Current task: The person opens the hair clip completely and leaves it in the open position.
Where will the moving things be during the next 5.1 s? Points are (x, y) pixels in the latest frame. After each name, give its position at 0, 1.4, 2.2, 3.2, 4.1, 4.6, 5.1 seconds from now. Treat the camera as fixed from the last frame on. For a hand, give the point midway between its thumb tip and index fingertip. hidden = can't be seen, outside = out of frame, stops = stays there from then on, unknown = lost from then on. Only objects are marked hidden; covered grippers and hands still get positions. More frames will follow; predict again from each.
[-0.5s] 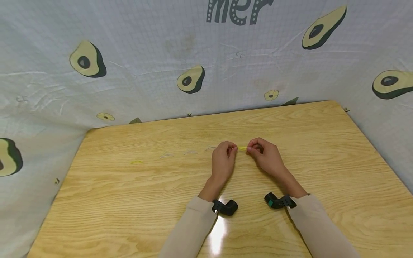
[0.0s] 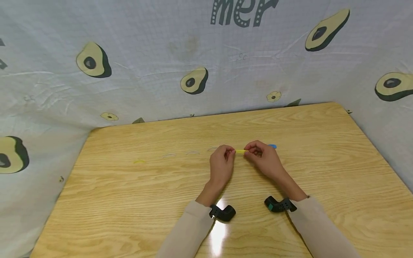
yellow snap hair clip: (240, 151) (217, 180) (216, 186) stops
left hand: (232, 151) (208, 182) (208, 188) stops
right hand: (242, 151) (219, 181) (218, 187) stops

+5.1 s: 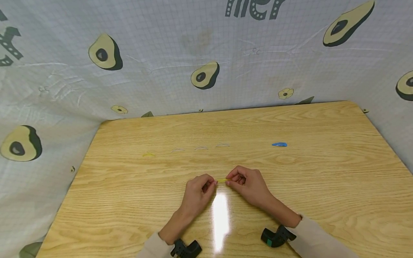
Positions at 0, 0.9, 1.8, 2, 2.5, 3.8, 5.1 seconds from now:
yellow snap hair clip: (223, 180) (222, 180) (221, 180) (221, 180) (221, 180) (227, 167) (247, 148)
right hand: (224, 181) (223, 181) (223, 181) (223, 181) (223, 181) (229, 167) (250, 148)

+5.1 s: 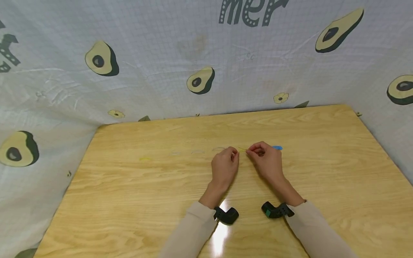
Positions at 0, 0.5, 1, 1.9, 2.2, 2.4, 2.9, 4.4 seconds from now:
left hand: (235, 153) (235, 150) (234, 151) (232, 150) (232, 150) (232, 150) (233, 150) (264, 152)
right hand: (245, 150) (245, 149) (246, 150) (245, 149) (245, 148) (245, 148) (246, 149) (275, 141)

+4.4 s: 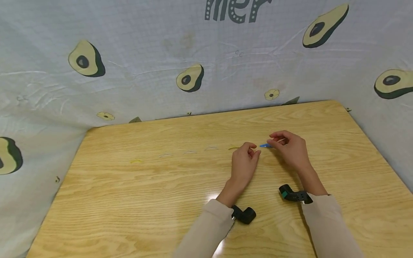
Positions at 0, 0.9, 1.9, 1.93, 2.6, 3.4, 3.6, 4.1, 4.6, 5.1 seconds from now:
blue snap hair clip: (266, 145) (267, 144) (266, 146) (266, 146) (264, 148) (247, 151) (241, 153) (227, 160) (214, 170) (207, 177)
left hand: (255, 149) (256, 147) (256, 147) (256, 147) (255, 148) (239, 152) (233, 155) (218, 164) (205, 174) (198, 181)
right hand: (266, 138) (266, 144) (267, 147) (266, 147) (263, 148) (246, 152) (240, 154) (225, 160) (213, 171) (206, 177)

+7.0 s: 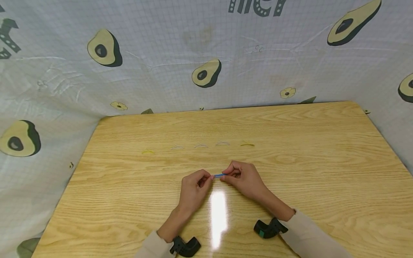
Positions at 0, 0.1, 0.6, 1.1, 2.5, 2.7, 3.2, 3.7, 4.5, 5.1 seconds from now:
blue snap hair clip: (219, 176) (219, 176) (219, 176) (219, 176) (220, 174) (221, 173) (237, 164) (254, 156) (266, 149) (270, 146)
left hand: (211, 179) (210, 179) (210, 180) (209, 180) (211, 177) (212, 175) (227, 169) (244, 161) (256, 152) (259, 149)
right hand: (219, 177) (219, 177) (219, 178) (219, 178) (220, 177) (222, 175) (238, 165) (256, 156) (268, 150) (272, 147)

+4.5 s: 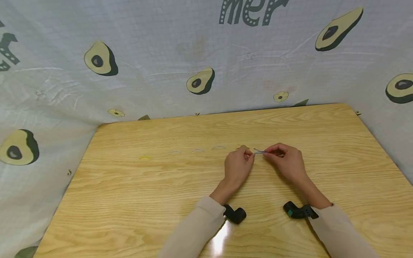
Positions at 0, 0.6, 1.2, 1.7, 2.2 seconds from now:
left hand: (250, 155) (254, 152) (254, 149) stops

